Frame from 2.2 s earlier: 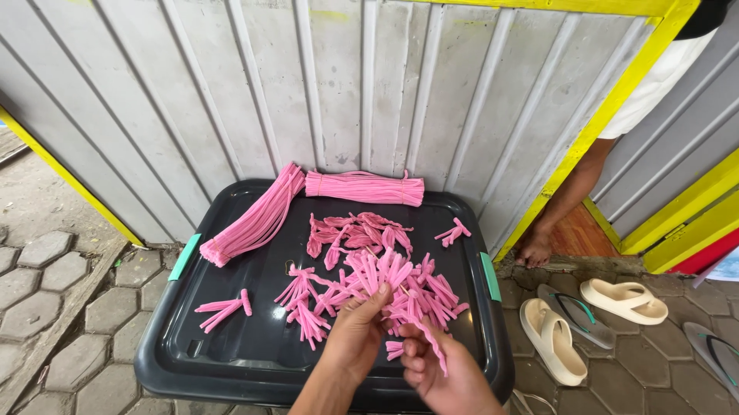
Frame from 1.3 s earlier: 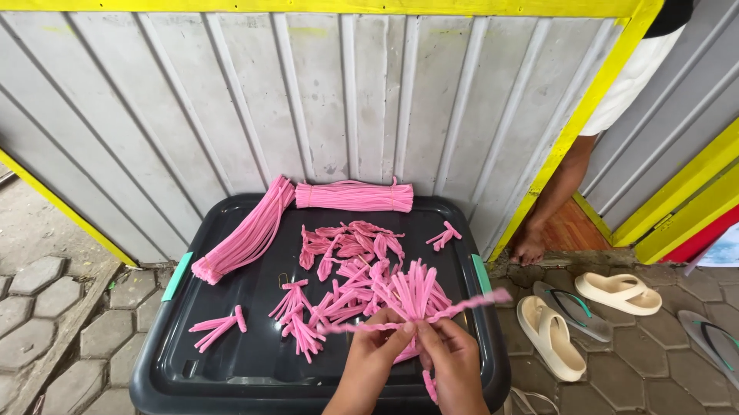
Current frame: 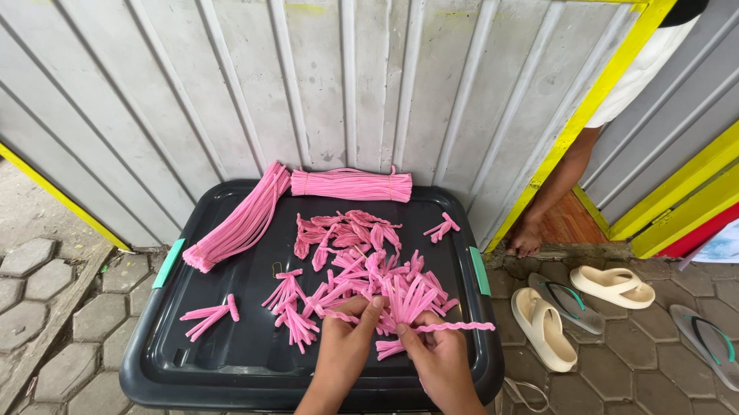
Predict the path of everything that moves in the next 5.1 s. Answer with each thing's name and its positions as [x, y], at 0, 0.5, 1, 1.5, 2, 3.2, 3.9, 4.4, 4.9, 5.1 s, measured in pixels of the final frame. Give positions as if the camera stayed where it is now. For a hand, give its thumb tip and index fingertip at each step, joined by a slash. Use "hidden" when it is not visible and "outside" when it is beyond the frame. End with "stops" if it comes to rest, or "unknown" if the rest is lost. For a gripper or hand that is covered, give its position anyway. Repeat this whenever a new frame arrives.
pink pipe-cleaner petal with twisted stem: [401, 309] [394, 323] [425, 304] [390, 340] [394, 335] [397, 366] [409, 360] [404, 347] [395, 365] [392, 372]
left hand: [382, 299]/[373, 330] [379, 304]/[358, 333] [408, 323]/[415, 319] [376, 307]/[417, 325] [412, 348]/[422, 323] outside/[437, 386] [410, 397]/[438, 393] [412, 377]/[433, 370] [389, 404]/[431, 403] [386, 411]/[429, 411]
right hand: [398, 327]/[397, 333] [383, 350]/[395, 362] [422, 312]/[423, 331] [386, 364]/[392, 371] [428, 319]/[426, 323] [402, 339]/[409, 348] [436, 314]/[423, 322] [416, 330]/[415, 329] [398, 349]/[399, 349] [396, 355]/[396, 361]

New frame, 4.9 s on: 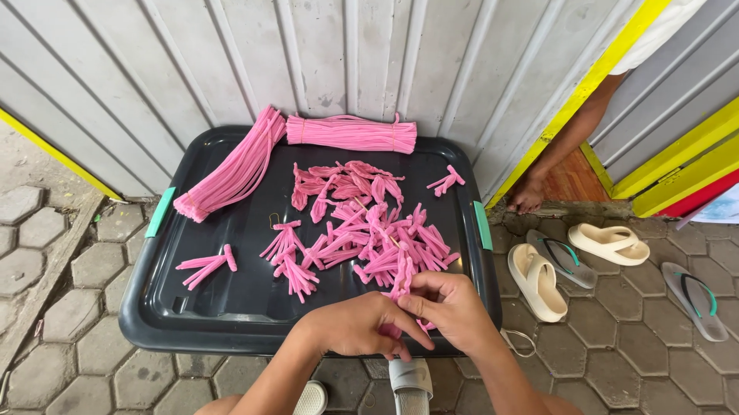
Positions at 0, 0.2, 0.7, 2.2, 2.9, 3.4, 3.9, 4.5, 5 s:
pink pipe-cleaner petal with twisted stem: [396, 314] [393, 320] [393, 358] [398, 235] [371, 273] [389, 246] [395, 261] [390, 252] [386, 254]
left hand: [390, 350]/[431, 350] [386, 357]/[429, 357] [383, 374]/[443, 367] [393, 222]/[387, 190] [345, 222]/[377, 246] [402, 256]/[420, 247] [392, 255]/[418, 244] [387, 245]/[406, 225] [388, 246]/[404, 224]
right hand: [399, 299]/[400, 298] [397, 305]/[397, 310] [400, 317]/[400, 321] [409, 247]/[405, 267] [387, 295]/[382, 316] [404, 267]/[404, 289] [410, 274]/[412, 297] [399, 269]/[403, 251] [401, 267]/[404, 249]

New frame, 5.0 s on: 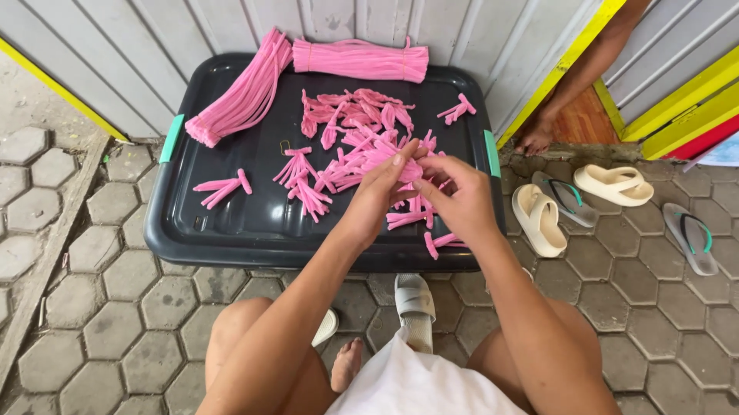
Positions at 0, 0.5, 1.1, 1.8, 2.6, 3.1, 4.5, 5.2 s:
pink pipe-cleaner petal with twisted stem: [400, 167] [400, 165] [403, 158] [401, 165] [395, 164] [396, 163] [400, 163] [391, 190]
left hand: [403, 155]/[417, 139] [412, 164]/[421, 144] [412, 165]/[423, 146] [399, 159]/[414, 141] [398, 166]/[416, 140] [400, 162]/[421, 136] [416, 170]/[438, 161] [391, 156]/[422, 164]
right hand: [414, 180]/[417, 162] [411, 183]/[415, 167] [411, 182]/[412, 171] [412, 181]/[414, 167] [415, 179]/[415, 172] [416, 187]/[409, 191] [400, 200]/[399, 218] [413, 195]/[406, 198]

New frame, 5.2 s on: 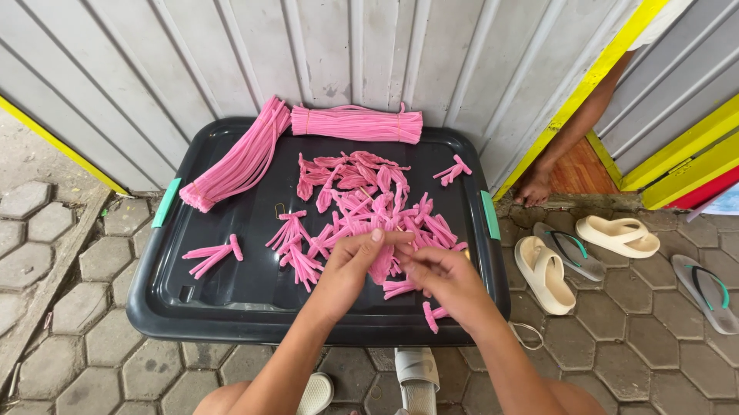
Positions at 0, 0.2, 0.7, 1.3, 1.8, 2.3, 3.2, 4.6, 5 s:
pink pipe-cleaner petal with twisted stem: [382, 261] [379, 264] [407, 296] [396, 333] [401, 243] [388, 242] [381, 239] [383, 253] [400, 279]
left hand: [380, 228]/[413, 235] [369, 222]/[419, 252] [399, 232]/[439, 310] [403, 264]/[425, 368] [416, 254]/[421, 232] [420, 253]/[418, 238] [408, 240]/[404, 231] [412, 256]/[408, 257] [406, 287]/[411, 288]
right hand: [405, 264]/[399, 266] [428, 245]/[416, 241] [425, 256]/[422, 253] [428, 291]/[423, 292] [437, 253]/[439, 250] [424, 255]/[423, 248] [435, 242]/[438, 234] [414, 276]/[411, 272] [417, 287]/[422, 288]

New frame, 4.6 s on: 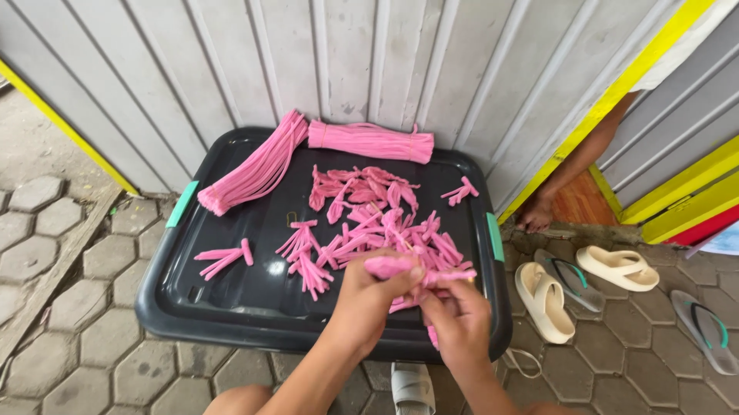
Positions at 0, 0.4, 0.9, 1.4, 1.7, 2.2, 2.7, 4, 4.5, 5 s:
pink pipe-cleaner petal with twisted stem: [395, 267] [408, 295] [432, 295] [483, 254] [483, 244] [406, 247] [410, 248] [376, 235] [331, 200] [378, 206]
left hand: [423, 271]/[419, 273] [414, 303]/[419, 304] [433, 300]/[447, 277] [520, 274]/[522, 266] [492, 255]/[485, 252] [415, 245]/[405, 267] [398, 235]/[401, 245] [354, 221]/[356, 224] [310, 202]/[312, 202] [360, 211]/[358, 209]
right hand: [423, 292]/[421, 288] [424, 303]/[430, 305] [444, 281]/[441, 280] [514, 289]/[518, 254] [494, 270]/[497, 260] [422, 268]/[414, 258] [424, 265]/[419, 267] [406, 260]/[386, 271] [429, 276]/[424, 271] [410, 277]/[427, 279]

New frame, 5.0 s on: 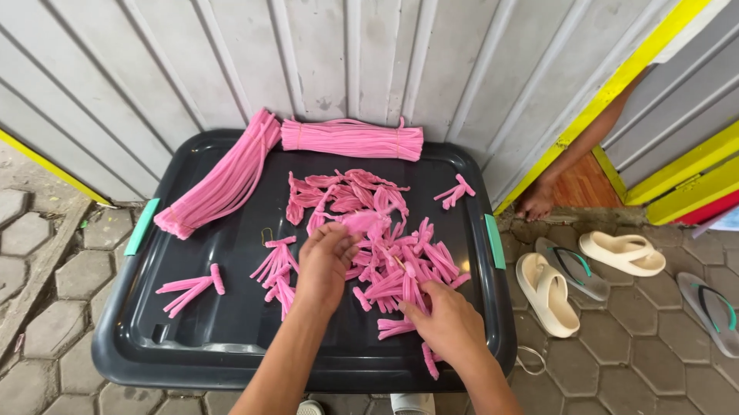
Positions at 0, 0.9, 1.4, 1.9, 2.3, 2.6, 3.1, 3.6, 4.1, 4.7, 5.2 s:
pink pipe-cleaner tassel bundle: [410, 288] [402, 268] [412, 275] [406, 258] [421, 280] [416, 283] [409, 274] [404, 270] [406, 270] [423, 267] [431, 274]
left hand: [342, 230]/[339, 228] [400, 265]/[400, 258] [404, 273]/[406, 278] [384, 246]/[376, 264] [402, 265]/[401, 277] [400, 269]/[385, 283] [391, 267]/[381, 273] [383, 256]/[372, 275] [389, 260]/[379, 266] [401, 257]/[397, 273] [412, 276]/[416, 268]
right hand: [402, 304]/[421, 303] [413, 286]/[406, 277] [425, 285]/[416, 269] [454, 277]/[447, 260] [444, 290]/[437, 277] [440, 293]/[448, 305] [440, 282]/[454, 305] [433, 300]/[433, 297] [430, 305]/[431, 320] [466, 271]/[456, 291] [457, 275]/[450, 281]

